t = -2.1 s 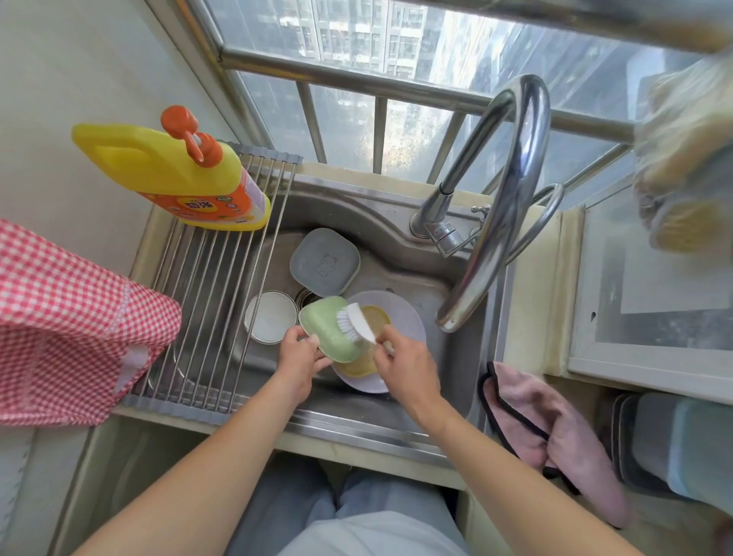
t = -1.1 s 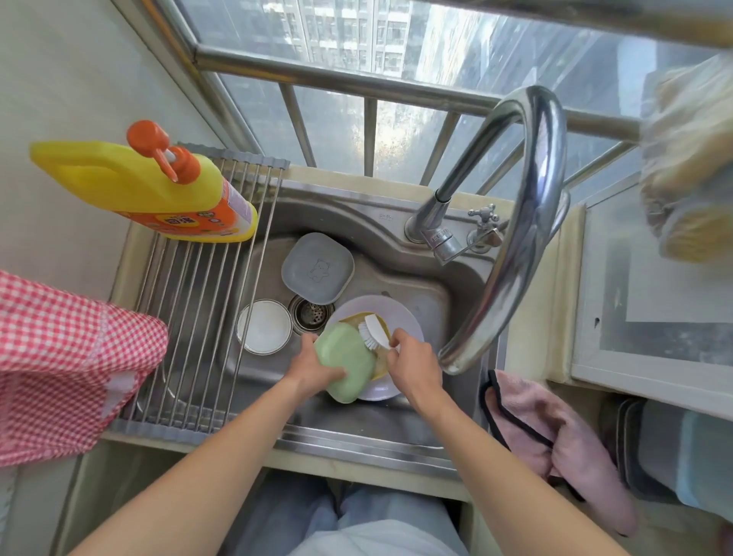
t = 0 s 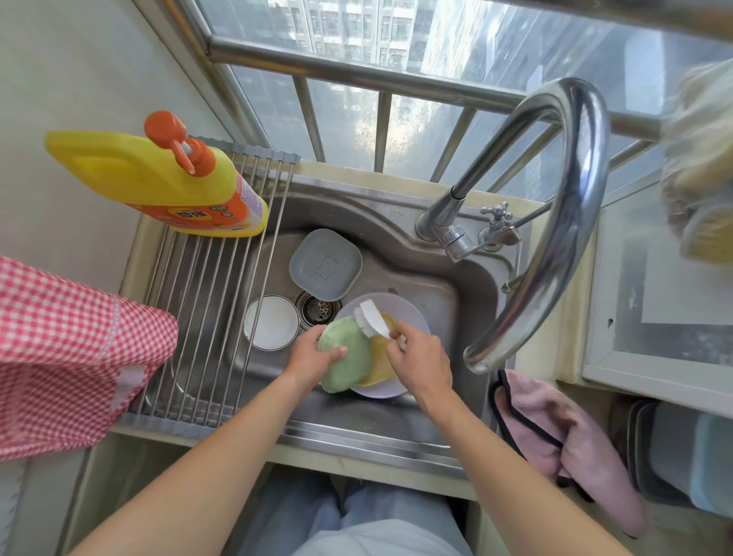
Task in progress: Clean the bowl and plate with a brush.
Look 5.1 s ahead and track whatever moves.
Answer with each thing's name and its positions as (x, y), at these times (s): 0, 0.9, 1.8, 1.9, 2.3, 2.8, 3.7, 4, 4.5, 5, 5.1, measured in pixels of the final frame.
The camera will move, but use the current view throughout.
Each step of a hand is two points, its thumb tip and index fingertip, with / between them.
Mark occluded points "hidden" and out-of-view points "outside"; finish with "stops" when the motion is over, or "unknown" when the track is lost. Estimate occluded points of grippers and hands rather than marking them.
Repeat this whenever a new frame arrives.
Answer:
green square dish: (345, 354) (352, 353) (354, 353) (353, 353) (334, 313) (314, 268) (326, 264) stops
white dish brush: (373, 320) (387, 321) (391, 322) (383, 324) (388, 339) (382, 345) (386, 340) (376, 340) (371, 344) (367, 348) (355, 368)
yellow square dish: (377, 353) (377, 353) (377, 353) (377, 353) (377, 353) (377, 353) (367, 342) (367, 346) (362, 362) stops
left hand: (345, 354)/(342, 336) (353, 356)/(350, 334) (359, 357)/(357, 328) (360, 355)/(358, 328) (332, 315)/(330, 317) (346, 280)/(350, 279) (337, 351)/(336, 349) (342, 350)/(341, 354) (337, 357)/(339, 360) (332, 364)/(342, 362) (330, 365)/(343, 361)
right hand: (395, 343)/(395, 336) (404, 331)/(404, 331) (405, 342)/(402, 342) (398, 341)/(396, 342) (407, 356)/(408, 355) (399, 372)/(399, 367) (409, 363)/(405, 346) (397, 363)/(392, 348) unknown

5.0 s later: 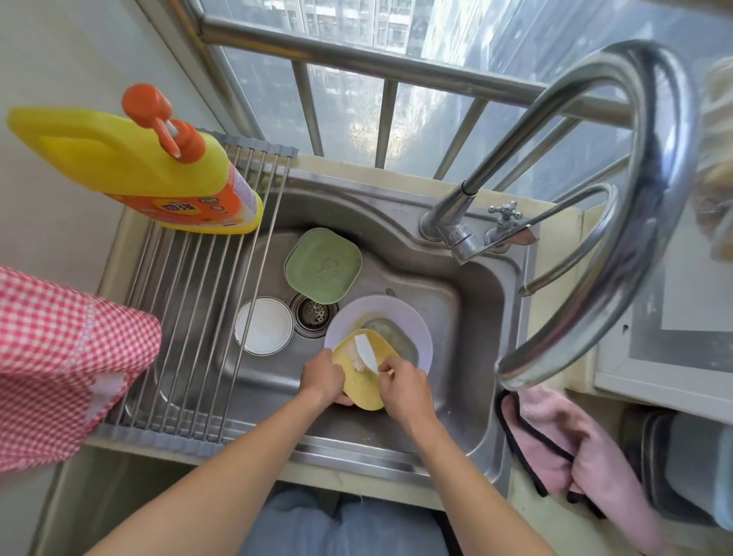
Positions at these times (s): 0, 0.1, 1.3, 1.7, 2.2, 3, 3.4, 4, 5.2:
white dish brush: (365, 353) (353, 375) (383, 378) (381, 378) (360, 389) (366, 379) (373, 384) (388, 366) (382, 359)
yellow square dish: (364, 369) (365, 369) (368, 362) (365, 363) (363, 369) (361, 355) (364, 361) (363, 372) (364, 378)
left hand: (328, 370)/(339, 369) (326, 372)/(340, 367) (330, 377)/(337, 371) (336, 387)/(328, 369) (328, 373)/(330, 369) (334, 371)/(332, 359) (331, 374)/(333, 362) (332, 370)/(334, 377) (345, 383)/(354, 386)
right hand: (385, 372)/(379, 371) (381, 393)/(372, 392) (419, 390)/(405, 382) (417, 387)/(404, 379) (389, 399)/(383, 399) (395, 379)/(385, 376) (405, 380)/(397, 374) (411, 387)/(399, 371) (409, 372)/(405, 370)

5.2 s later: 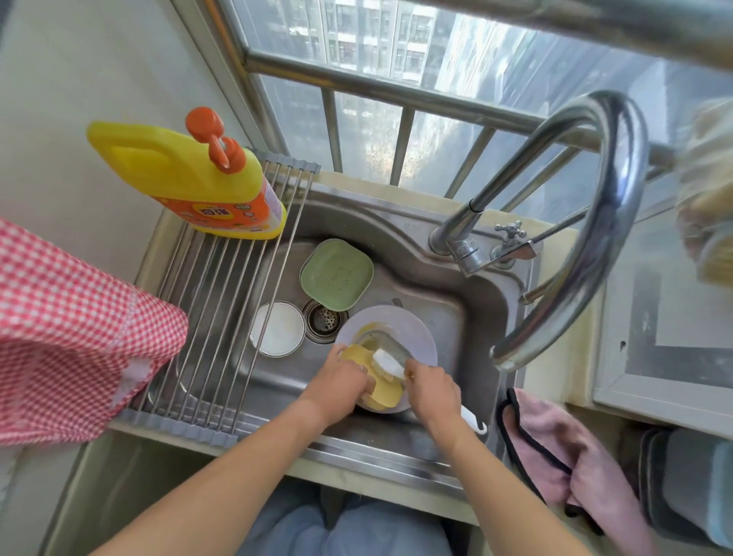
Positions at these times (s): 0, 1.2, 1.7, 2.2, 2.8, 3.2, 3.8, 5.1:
white dish brush: (388, 366) (385, 341) (390, 344) (382, 338) (379, 349) (371, 364) (379, 347) (375, 372)
yellow square dish: (372, 377) (365, 382) (363, 384) (358, 378) (357, 385) (360, 371) (375, 381) (364, 354)
left hand: (352, 386)/(360, 390) (345, 375)/(343, 379) (344, 377)/(344, 382) (342, 368)/(344, 374) (350, 368)/(353, 374) (351, 377)/(362, 361) (365, 383)/(376, 367) (340, 373)/(339, 362)
right hand: (414, 380)/(410, 377) (408, 353)/(409, 358) (413, 357)/(413, 356) (411, 360)/(408, 365) (406, 378)/(402, 379) (395, 391)/(391, 391) (400, 376)/(399, 380) (398, 411)/(397, 410)

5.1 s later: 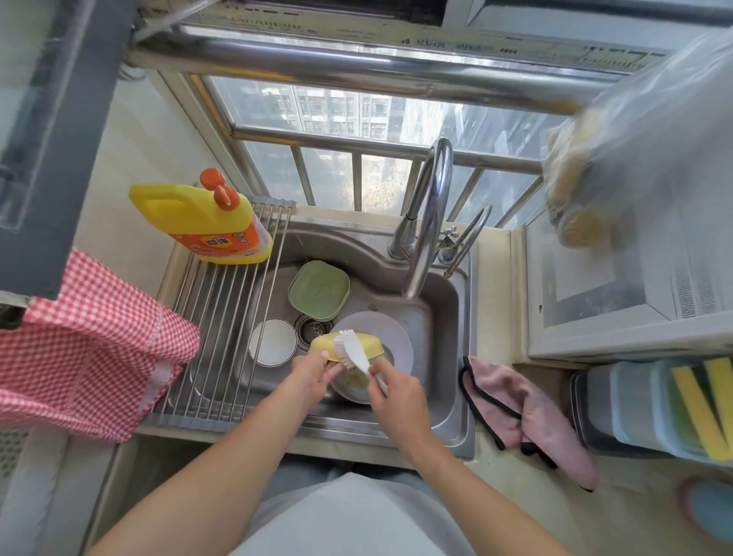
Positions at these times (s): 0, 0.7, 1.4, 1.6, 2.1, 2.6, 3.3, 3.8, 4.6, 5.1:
white dish brush: (353, 351) (368, 350) (369, 327) (354, 331) (382, 330) (353, 327) (355, 324) (382, 343) (384, 368) (378, 353)
yellow square dish: (346, 346) (338, 348) (353, 352) (350, 352) (354, 363) (350, 365) (357, 356) (347, 353) (347, 371) (351, 377)
left hand: (327, 363)/(326, 356) (320, 364)/(325, 352) (334, 358)/(338, 351) (329, 359)/(335, 352) (328, 364)/(337, 359) (320, 364)/(332, 364) (329, 358)/(335, 353) (326, 361)/(329, 352) (338, 387)/(332, 374) (342, 350)/(327, 360)
right hand: (373, 379)/(372, 378) (388, 376)/(386, 376) (386, 353)/(385, 354) (372, 356)/(373, 359) (399, 346)/(394, 349) (385, 340)/(383, 342) (381, 342)/(381, 344) (398, 361)/(395, 360) (404, 383)/(394, 380) (404, 370)/(392, 359)

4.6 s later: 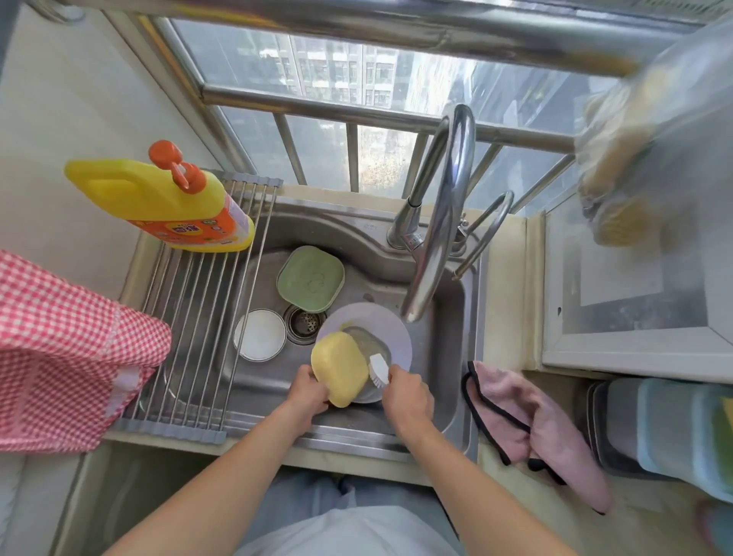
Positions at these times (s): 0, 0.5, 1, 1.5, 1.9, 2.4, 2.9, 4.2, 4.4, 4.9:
white dish brush: (379, 369) (373, 351) (365, 344) (347, 329) (366, 334) (339, 329) (373, 340) (374, 364) stops
yellow square dish: (340, 368) (344, 373) (330, 369) (328, 362) (327, 360) (328, 361) (327, 345) (308, 277) stops
pale blue square dish: (368, 352) (368, 352) (368, 352) (368, 352) (368, 352) (368, 352) (368, 352) (357, 356) stops
left hand: (329, 389)/(322, 374) (334, 347)/(317, 357) (322, 378)/(326, 356) (319, 376)/(323, 351) (322, 374)/(323, 349) (321, 376)/(322, 350) (322, 349)/(320, 336) (328, 368)/(322, 361) (316, 363)/(320, 360) (329, 367)/(336, 348)
right hand: (401, 387)/(391, 383) (402, 371)/(389, 359) (374, 357)/(377, 361) (368, 346)/(371, 350) (379, 347)/(378, 350) (361, 348)/(360, 349) (390, 356)/(388, 359) (387, 386)/(385, 381) (386, 386)/(386, 383) (388, 373)/(389, 380)

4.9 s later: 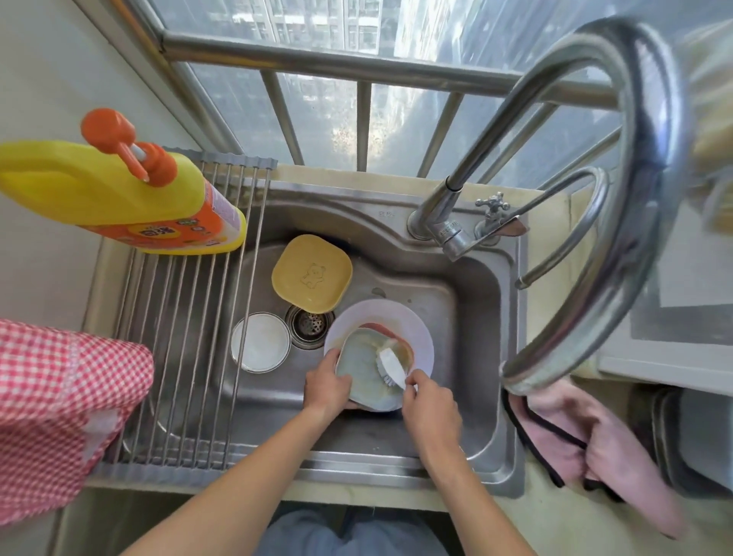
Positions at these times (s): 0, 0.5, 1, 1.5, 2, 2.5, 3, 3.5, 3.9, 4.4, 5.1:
white dish brush: (392, 367) (387, 376) (385, 379) (377, 364) (381, 356) (357, 385) (363, 392) (371, 359) (388, 368) (387, 377) (373, 387)
pale blue square dish: (372, 368) (365, 379) (370, 384) (366, 381) (364, 373) (372, 369) (370, 371) (371, 369) (372, 368) (375, 364) (372, 362)
left hand: (343, 378)/(350, 355) (325, 381)/(346, 362) (342, 380)/(353, 378) (336, 382)/(343, 371) (338, 368)/(327, 359) (332, 386)/(337, 380) (334, 383)/(333, 373) (336, 384)/(337, 377) (335, 381)/(334, 372) stops
right hand: (413, 383)/(412, 389) (423, 391)/(409, 380) (413, 386)/(401, 378) (403, 382)/(394, 372) (402, 382)/(394, 366) (387, 396)/(376, 397) (393, 398)/(384, 399) (395, 380)/(386, 376) (412, 373)/(405, 362) (416, 382)/(406, 371) (398, 393)/(388, 387)

